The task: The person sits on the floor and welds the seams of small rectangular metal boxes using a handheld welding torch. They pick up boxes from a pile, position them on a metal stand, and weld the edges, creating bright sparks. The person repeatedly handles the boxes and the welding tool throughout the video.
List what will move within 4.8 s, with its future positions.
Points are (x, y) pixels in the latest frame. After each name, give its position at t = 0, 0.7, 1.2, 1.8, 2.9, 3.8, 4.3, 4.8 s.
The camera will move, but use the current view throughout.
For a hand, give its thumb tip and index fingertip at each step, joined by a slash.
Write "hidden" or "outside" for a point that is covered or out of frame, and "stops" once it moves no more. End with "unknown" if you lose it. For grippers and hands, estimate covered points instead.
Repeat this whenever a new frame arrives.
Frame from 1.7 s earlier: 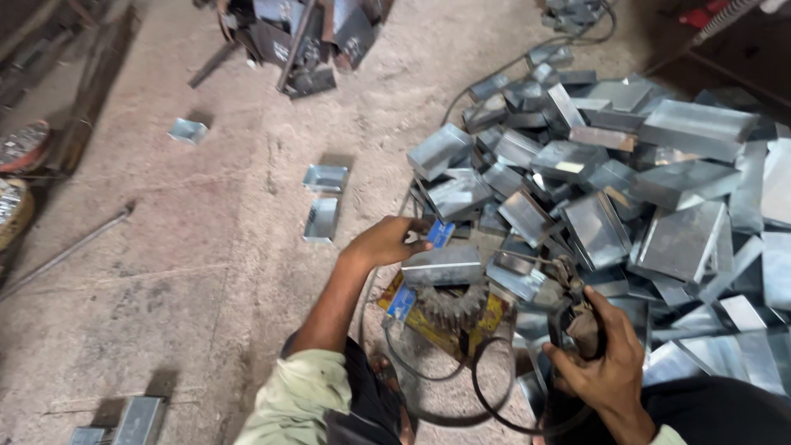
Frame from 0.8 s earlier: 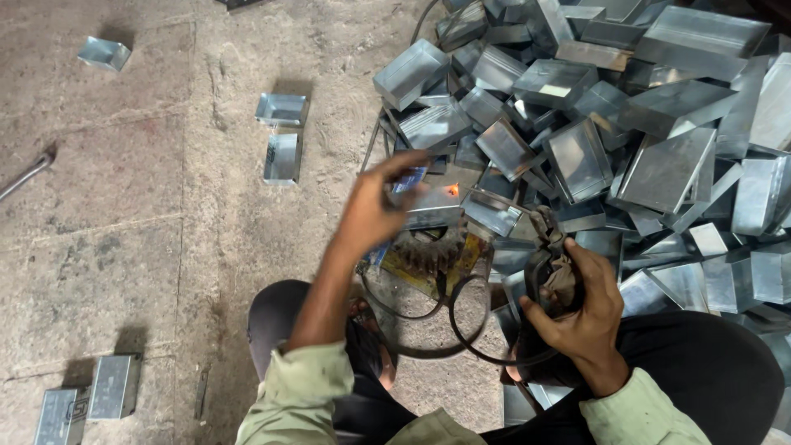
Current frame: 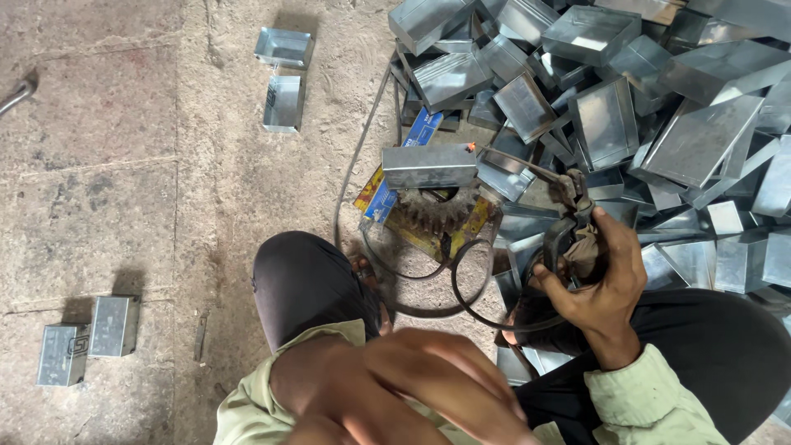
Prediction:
welding electrode holder: (576, 241) (568, 243) (565, 244) (613, 241) (593, 245) (562, 247) (560, 240) (557, 240)
rectangular metal box: (429, 166) (429, 166) (429, 166) (429, 166) (414, 148) stops
left hand: outside (293, 380)/(207, 316) (351, 363)/(277, 321) (508, 444)/(553, 443) (410, 148)/(401, 144) (416, 154)/(416, 154) (414, 153)/(417, 161) (419, 159)/(418, 152)
right hand: (538, 262)/(600, 210) (536, 267)/(588, 213) (533, 268)/(581, 216) (573, 264)/(647, 217) (553, 271)/(621, 219) (528, 268)/(573, 216) (527, 268)/(579, 213) (530, 266)/(572, 214)

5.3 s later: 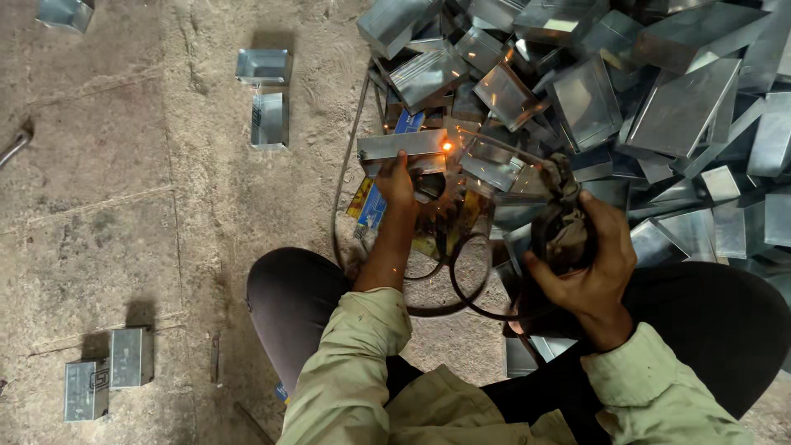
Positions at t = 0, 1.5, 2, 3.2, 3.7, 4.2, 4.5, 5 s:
rectangular metal box: (403, 151) (428, 171) hidden (418, 177) (418, 177) (418, 177) (418, 177) (427, 172)
left hand: (400, 149)/(405, 151) (413, 157)/(420, 128) (378, 131)/(381, 113) (359, 123)/(363, 104) (360, 124)/(366, 105) (363, 123)/(366, 103) (358, 121)/(359, 100) (428, 181)/(414, 140)
right hand: (528, 251)/(586, 195) (531, 261)/(581, 198) (531, 255)/(566, 196) (523, 259)/(571, 198) (522, 256)/(568, 196) (524, 253)/(563, 196) (526, 250)/(578, 193) (540, 251)/(602, 195)

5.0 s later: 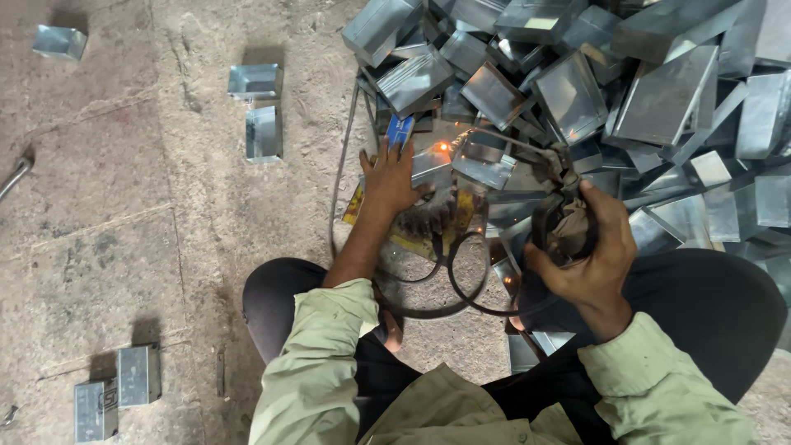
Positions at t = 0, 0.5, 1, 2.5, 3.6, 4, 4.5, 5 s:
welding electrode holder: (565, 215) (559, 221) (535, 227) (529, 220) (627, 190) (646, 189) (713, 191) (727, 184)
rectangular metal box: (418, 171) (400, 152) (396, 158) (400, 156) (314, 172) (28, 310) stops
left hand: (421, 180)/(405, 141) (392, 150)/(376, 143) (391, 156)/(390, 162) (392, 157)/(398, 161) (294, 196)/(285, 196) (341, 179)/(330, 168) (527, 249)/(529, 216) (518, 232)/(520, 194)
right hand: (530, 243)/(586, 184) (525, 250)/(576, 187) (510, 258)/(550, 194) (510, 254)/(540, 197) (571, 226)/(646, 171) (595, 221)/(689, 166) (653, 222)/(765, 175) (668, 209)/(777, 173)

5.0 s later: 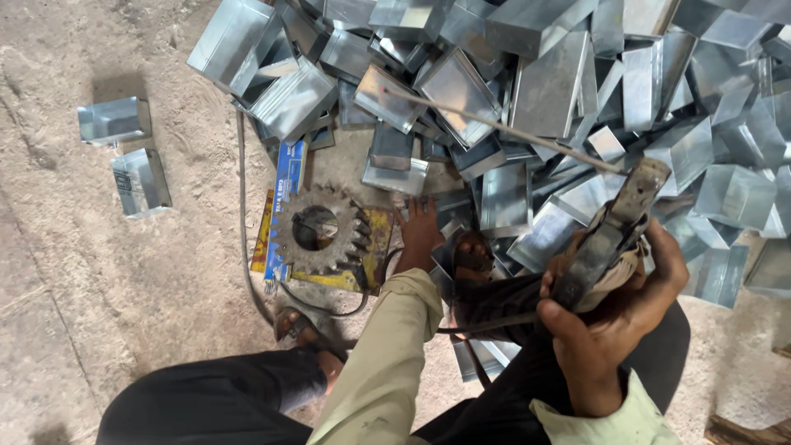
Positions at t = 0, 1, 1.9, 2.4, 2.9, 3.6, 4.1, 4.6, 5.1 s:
welding electrode holder: (603, 250) (488, 307) (419, 316) (424, 314) (422, 312) (423, 312) (431, 305) (423, 306) (441, 300)
rectangular metal box: (439, 213) (275, 238) (279, 223) (255, 252) (260, 250) (260, 250) (261, 242) (266, 241) (278, 227)
left hand: (438, 234)/(431, 195) (282, 232)/(255, 193) (283, 225)/(262, 181) (229, 212)/(214, 188) (218, 213)/(210, 196) (226, 208)/(218, 197) (218, 213)/(210, 204) (222, 214)/(219, 215) (254, 222)/(253, 224)
right hand: (545, 293)/(653, 226) (447, 340)/(518, 273) (402, 345)/(425, 286) (405, 344)/(431, 285) (404, 343)/(426, 283) (407, 344)/(429, 290) (407, 333)/(443, 271) (403, 339)/(429, 276) (412, 333)/(456, 279)

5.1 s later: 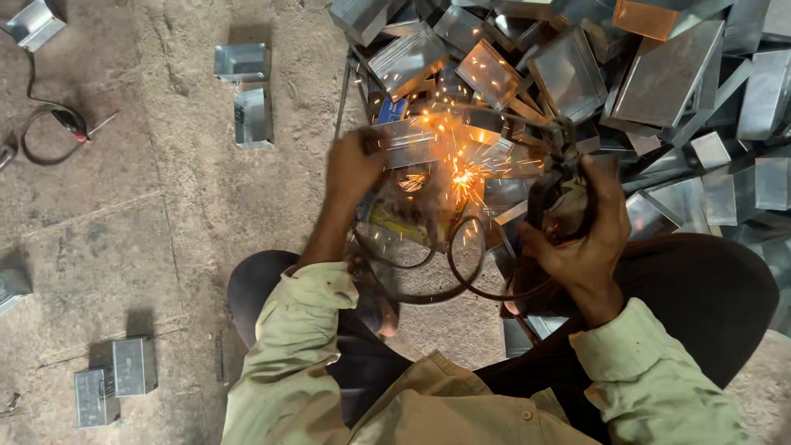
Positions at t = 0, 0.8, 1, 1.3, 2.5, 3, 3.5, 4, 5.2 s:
welding electrode holder: (562, 188) (575, 192) (591, 188) (569, 202) (527, 203) (524, 203) (564, 188) (505, 222) (538, 199)
rectangular metal box: (405, 142) (393, 140) (377, 116) (393, 160) (399, 153) (403, 159) (403, 160) (406, 160) (393, 161)
left hand: (387, 135)/(380, 142) (395, 135)/(386, 128) (383, 128)/(378, 117) (373, 143)/(386, 132) (378, 133)/(381, 132) (374, 137)/(379, 133) (370, 138)/(378, 138) (377, 138)/(389, 139) (355, 94)/(360, 86)
right hand: (523, 223)/(585, 163) (536, 222)/(600, 159) (542, 219)/(618, 162) (527, 233)/(593, 170) (497, 236)/(534, 169) (495, 235)/(539, 170) (538, 210)/(586, 157) (489, 244)/(517, 188) (508, 227)/(556, 163)

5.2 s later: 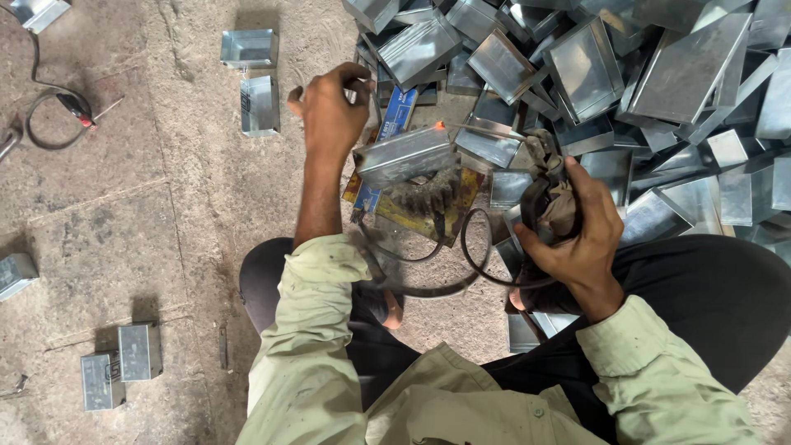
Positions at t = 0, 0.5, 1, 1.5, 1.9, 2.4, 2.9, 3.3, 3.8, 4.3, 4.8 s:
welding electrode holder: (550, 195) (556, 192) (548, 195) (551, 191) (561, 191) (574, 186) (584, 183) (577, 190) (564, 196) (540, 201) (543, 205)
rectangular metal box: (405, 156) (405, 156) (405, 156) (405, 156) (405, 156) (411, 151) (409, 150) (416, 163) (406, 140) (402, 139) (400, 137)
left hand: (366, 90)/(371, 82) (356, 78)/(358, 73) (357, 81)/(361, 78) (356, 84)/(359, 75) (355, 79)/(356, 70) (400, 167)/(395, 142) (407, 172)/(411, 162) (399, 155)/(400, 131) (402, 147)/(401, 132) (399, 168)/(392, 137) (402, 169)/(392, 140)
right hand: (519, 224)/(569, 158) (522, 221)/(575, 158) (517, 222)/(567, 158) (521, 218)/(569, 157) (525, 217)/(582, 154) (535, 211)/(600, 151) (539, 209)/(610, 150) (538, 214)/(603, 149) (527, 219)/(583, 163) (512, 228)/(550, 179) (512, 229)/(554, 177)

